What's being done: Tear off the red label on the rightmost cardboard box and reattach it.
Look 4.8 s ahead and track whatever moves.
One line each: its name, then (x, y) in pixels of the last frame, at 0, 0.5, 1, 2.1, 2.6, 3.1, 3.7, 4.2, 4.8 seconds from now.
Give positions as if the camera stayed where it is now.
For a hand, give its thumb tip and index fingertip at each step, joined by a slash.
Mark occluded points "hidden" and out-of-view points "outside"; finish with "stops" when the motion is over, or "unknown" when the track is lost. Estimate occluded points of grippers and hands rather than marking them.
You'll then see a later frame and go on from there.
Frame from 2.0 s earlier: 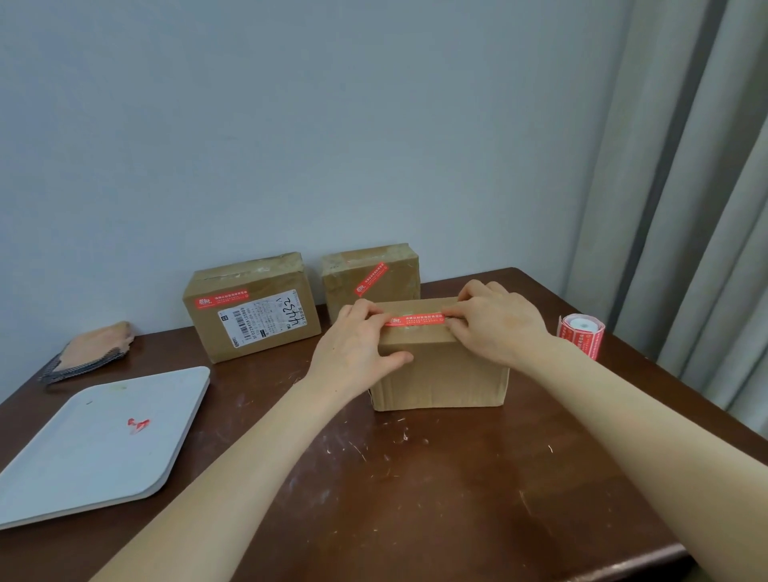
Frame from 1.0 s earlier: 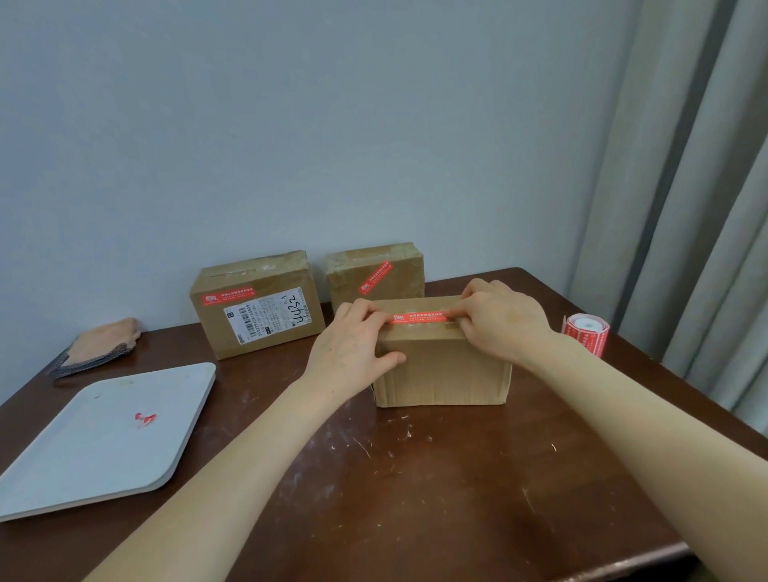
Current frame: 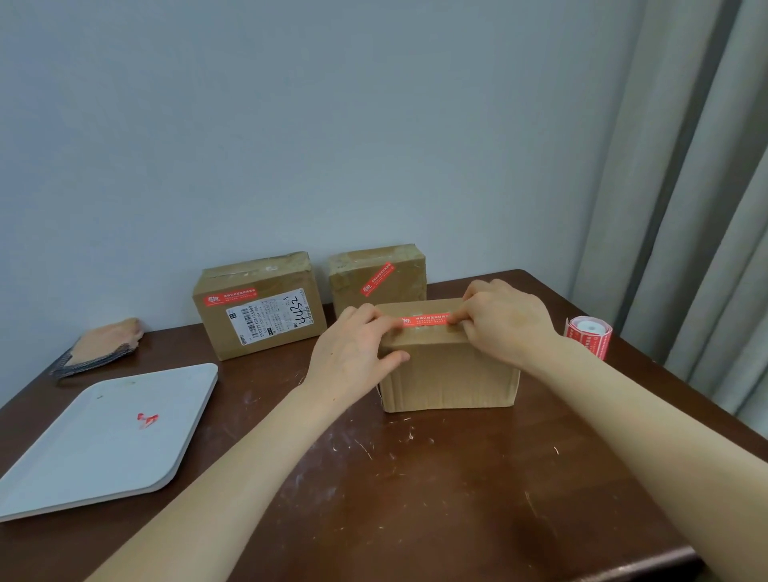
left hand: (411, 346)/(403, 315) (424, 348)/(404, 307) (414, 348)/(404, 318) (415, 347)/(406, 316) (425, 352)/(406, 306) (430, 347)/(421, 296) (419, 345)/(408, 316) (419, 344)/(399, 304) (413, 352)/(399, 307)
right hand: (463, 309)/(441, 315) (465, 306)/(442, 307) (462, 313)/(440, 317) (469, 312)/(448, 316) (463, 313)/(440, 311) (451, 310)/(428, 299) (464, 315)/(442, 314) (461, 303)/(445, 303) (462, 308)/(442, 308)

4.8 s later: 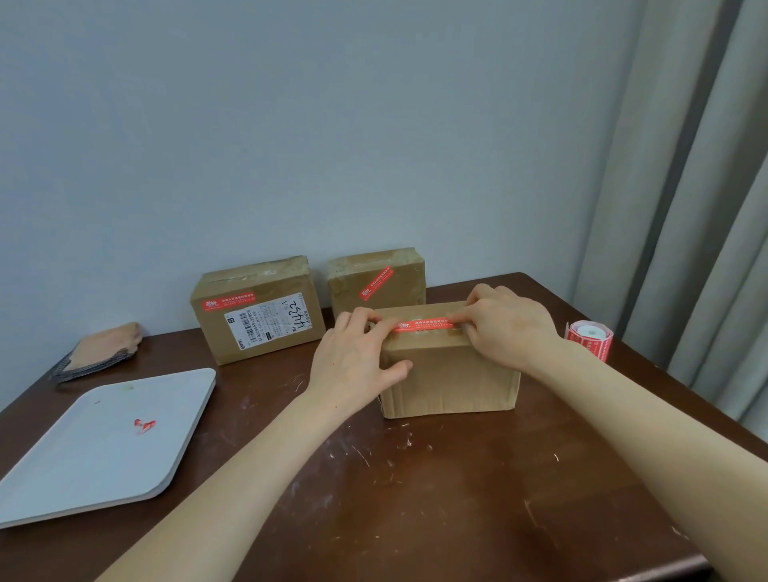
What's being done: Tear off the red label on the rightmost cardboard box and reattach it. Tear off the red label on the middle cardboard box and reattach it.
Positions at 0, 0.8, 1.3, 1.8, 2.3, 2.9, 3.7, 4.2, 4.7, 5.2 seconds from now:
plain small cardboard box: (449, 362) (449, 362) (449, 362) (449, 362) (449, 362) (451, 275) (496, 259) (491, 263) stops
taped cardboard box with shipping label: (377, 282) (377, 282) (377, 282) (377, 282) (377, 282) (377, 282) (377, 282) (377, 282) (377, 282) (394, 310)
red label strip: (377, 283) (377, 283) (377, 283) (377, 283) (377, 283) (377, 283) (377, 283) (377, 283) (377, 283) (392, 307)
left hand: (411, 358)/(397, 312) (402, 353)/(398, 324) (430, 356)/(426, 312) (429, 356)/(419, 309) (399, 358)/(363, 311) (398, 253)/(400, 236) (472, 261)/(464, 248) (471, 274)/(460, 262) (359, 260)/(339, 251) (362, 289)/(350, 276)
right hand: (460, 313)/(441, 313) (468, 318)/(443, 321) (458, 313)/(430, 312) (448, 315)/(423, 308) (478, 341)/(505, 281) (499, 234)/(513, 232) (544, 252)/(546, 231) (527, 261)/(545, 239) (412, 274)/(428, 248) (427, 295)/(440, 271)

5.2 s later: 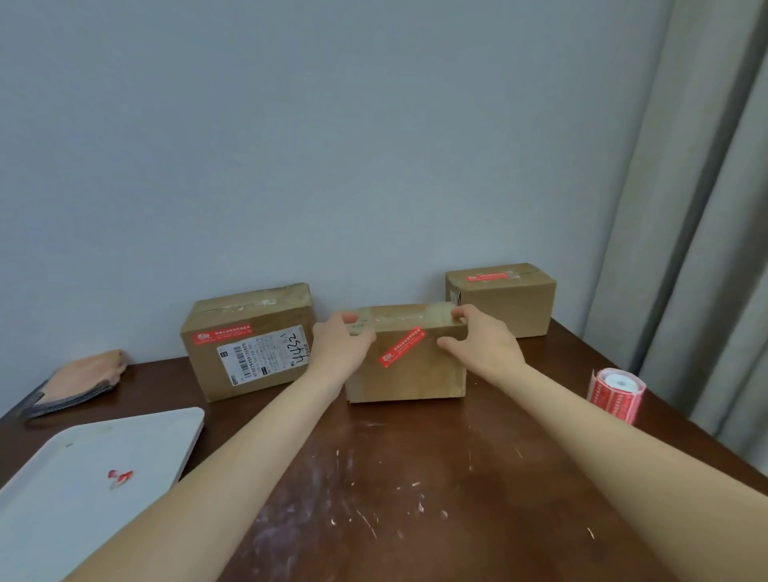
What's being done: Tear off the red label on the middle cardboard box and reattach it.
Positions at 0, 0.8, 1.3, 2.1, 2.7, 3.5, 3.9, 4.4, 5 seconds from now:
taped cardboard box with shipping label: (406, 353) (458, 413) stops
red label strip: (402, 347) (464, 408) (469, 414) (469, 414) (461, 404) (457, 404) stops
left hand: (370, 326)/(356, 310) (454, 389)/(455, 363) (466, 378)/(471, 373) (472, 383)/(470, 371) (427, 381)/(439, 364) stops
right hand: (440, 334)/(453, 308) (478, 407)/(480, 348) (480, 402)/(481, 354) (480, 404)/(480, 355) (477, 375)/(481, 360) (478, 372)/(481, 372) (480, 377)/(485, 377) (481, 382)/(487, 381) (483, 383)/(487, 382)

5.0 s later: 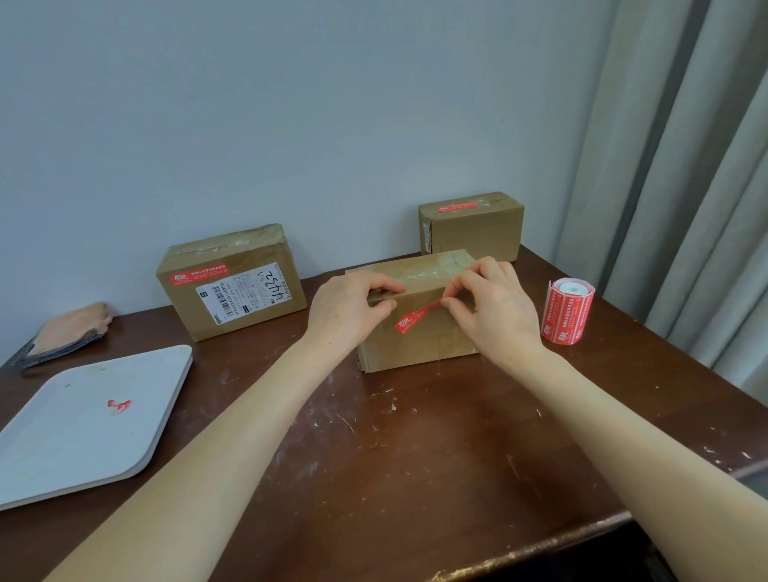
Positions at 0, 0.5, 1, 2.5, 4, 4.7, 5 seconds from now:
red label strip: (418, 316) (416, 317) (418, 313) (423, 320) (401, 265) (404, 282) (402, 282)
left hand: (394, 296)/(404, 281) (394, 297)/(404, 283) (394, 296)/(404, 283) (394, 298)/(404, 283) (383, 262)/(376, 259) (384, 272)/(379, 265) (380, 275)/(379, 260)
right hand: (444, 295)/(449, 295) (445, 296)/(450, 296) (435, 302)/(441, 275) (443, 305)/(450, 307) (413, 254)/(429, 267) (416, 274)/(432, 278) (413, 274)/(438, 273)

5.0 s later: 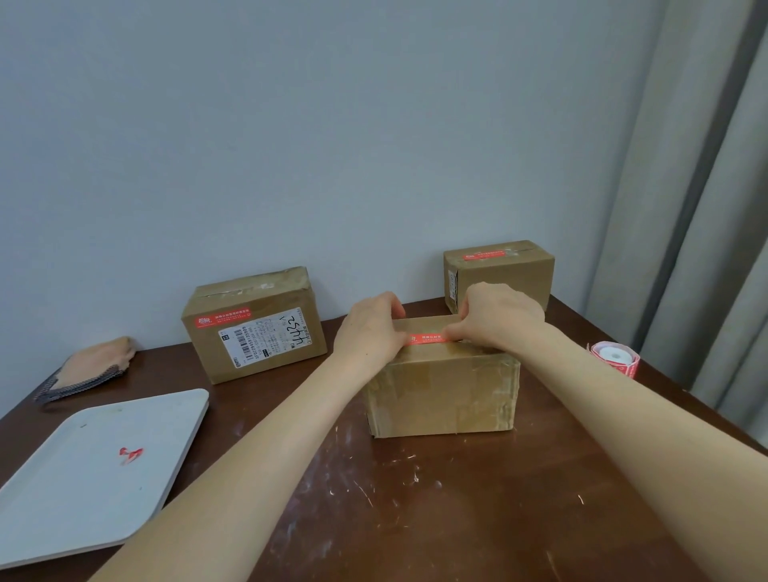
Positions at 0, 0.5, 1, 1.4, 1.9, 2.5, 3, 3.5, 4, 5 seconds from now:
left hand: (406, 330)/(405, 313) (395, 335)/(413, 330) (412, 347)/(413, 334) (409, 345)/(404, 341) (406, 344)/(401, 324) (408, 343)/(405, 328) (407, 345)/(404, 342) (403, 344)/(402, 339) (403, 341)/(407, 325) (406, 349)/(406, 338)
right hand: (441, 331)/(467, 330) (452, 321)/(464, 321) (462, 329)/(439, 331) (481, 326)/(456, 332) (472, 325)/(445, 322) (474, 325)/(446, 324) (481, 327)/(457, 333) (479, 329)/(453, 330) (473, 326)/(445, 315) (475, 331)/(450, 331)

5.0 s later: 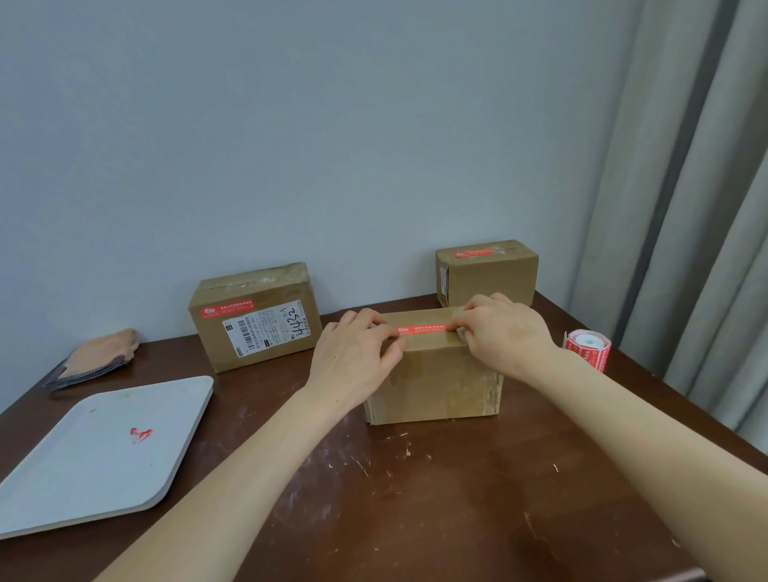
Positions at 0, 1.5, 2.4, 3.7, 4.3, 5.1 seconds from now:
taped cardboard box with shipping label: (433, 368) (433, 368) (423, 318) (435, 365) stops
left hand: (399, 334)/(399, 326) (414, 360)/(403, 317) (364, 294)/(364, 289) (409, 336)/(408, 340) (411, 336)/(401, 351) (416, 333)/(414, 337)
right hand: (462, 318)/(440, 319) (429, 364)/(437, 318) (467, 286)/(466, 292) (467, 310)/(464, 298) stops

